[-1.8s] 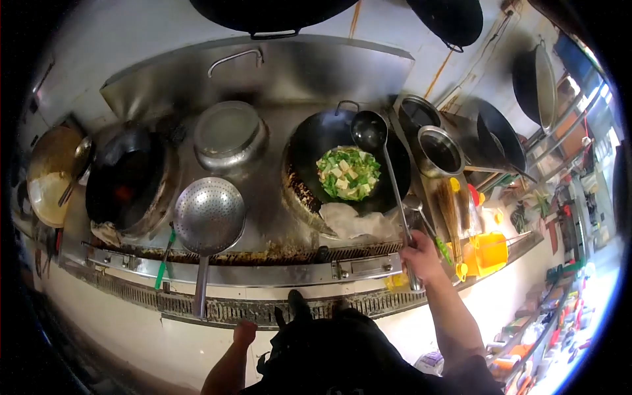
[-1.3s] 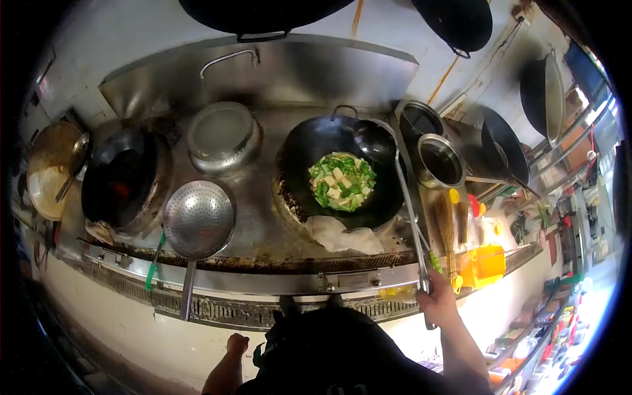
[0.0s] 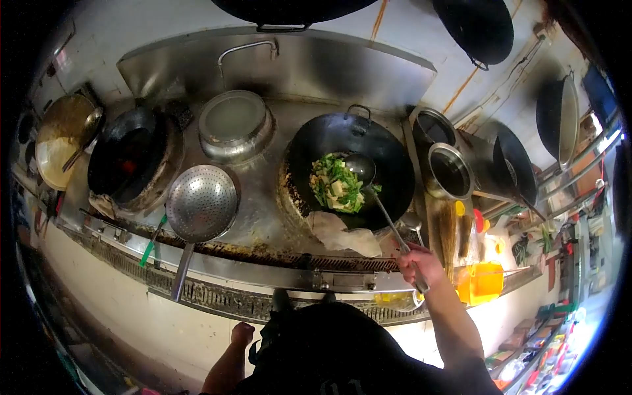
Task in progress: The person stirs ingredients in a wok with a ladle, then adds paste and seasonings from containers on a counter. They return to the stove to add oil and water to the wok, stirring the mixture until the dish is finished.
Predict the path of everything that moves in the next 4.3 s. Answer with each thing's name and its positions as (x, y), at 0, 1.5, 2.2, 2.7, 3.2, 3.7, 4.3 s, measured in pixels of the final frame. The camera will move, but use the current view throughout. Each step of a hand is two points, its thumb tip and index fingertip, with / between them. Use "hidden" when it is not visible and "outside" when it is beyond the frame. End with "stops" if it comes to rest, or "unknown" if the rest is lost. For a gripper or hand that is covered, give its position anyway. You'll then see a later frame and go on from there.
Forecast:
long-handled metal ladle: (381, 207) (379, 196) (366, 215) (394, 215) (401, 191) (373, 207) (392, 180)
right hand: (406, 255)/(396, 245) (415, 280)/(416, 249) (408, 296)/(403, 265) (436, 280)/(429, 255) (413, 258)/(418, 230) (391, 256)/(386, 237) (403, 246)/(404, 218)

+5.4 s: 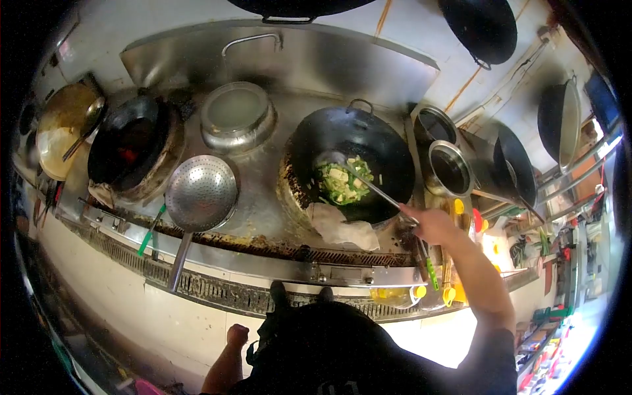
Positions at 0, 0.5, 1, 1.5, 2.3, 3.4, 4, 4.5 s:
long-handled metal ladle: (369, 185) (370, 213) (358, 205) (381, 210) (379, 201) (391, 208) (384, 214) (380, 207)
left hand: (243, 332)/(244, 333) (244, 323)/(241, 324) (240, 327)/(240, 329) (255, 307)/(256, 310) (344, 219)/(344, 223) (343, 221)/(342, 224) (343, 220)/(343, 225) (344, 221)/(338, 223)
right hand: (418, 228)/(404, 202) (421, 279)/(413, 253) (386, 271)/(384, 241) (421, 280)/(414, 251) (395, 249)/(392, 230) (414, 284)/(416, 270) (416, 279)/(414, 257) (401, 266)/(403, 246)

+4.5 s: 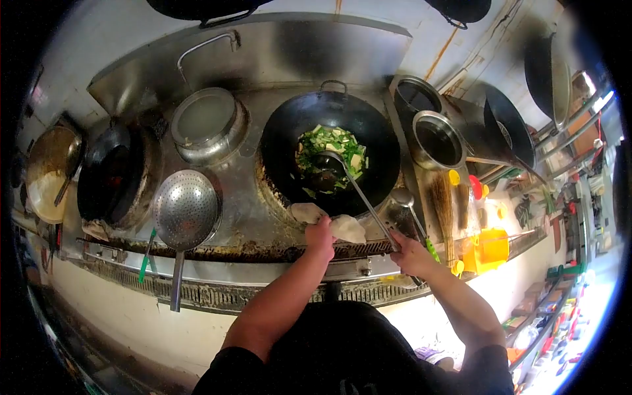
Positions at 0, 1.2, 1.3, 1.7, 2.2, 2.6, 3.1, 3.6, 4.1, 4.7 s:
long-handled metal ladle: (361, 197) (381, 223) (382, 220) (363, 205) (326, 166) (184, 110) (174, 111) (320, 156) (340, 197) (350, 205)
left hand: (327, 216)/(322, 218) (320, 230)/(329, 205) (321, 266)/(335, 248) (216, 339)/(236, 343) (238, 318)/(234, 313) (226, 338)/(222, 338) (242, 347)/(239, 345) (233, 320)/(235, 320) (248, 310)/(243, 306) (325, 213)/(327, 216)
right hand: (393, 258)/(392, 235) (436, 321)/(426, 292) (432, 320)/(423, 291) (414, 304)/(404, 276) (371, 269)/(372, 234) (215, 153)/(212, 140) (199, 150)/(200, 133) (360, 265)/(361, 223) (378, 275)/(378, 244) (392, 280)/(387, 249)

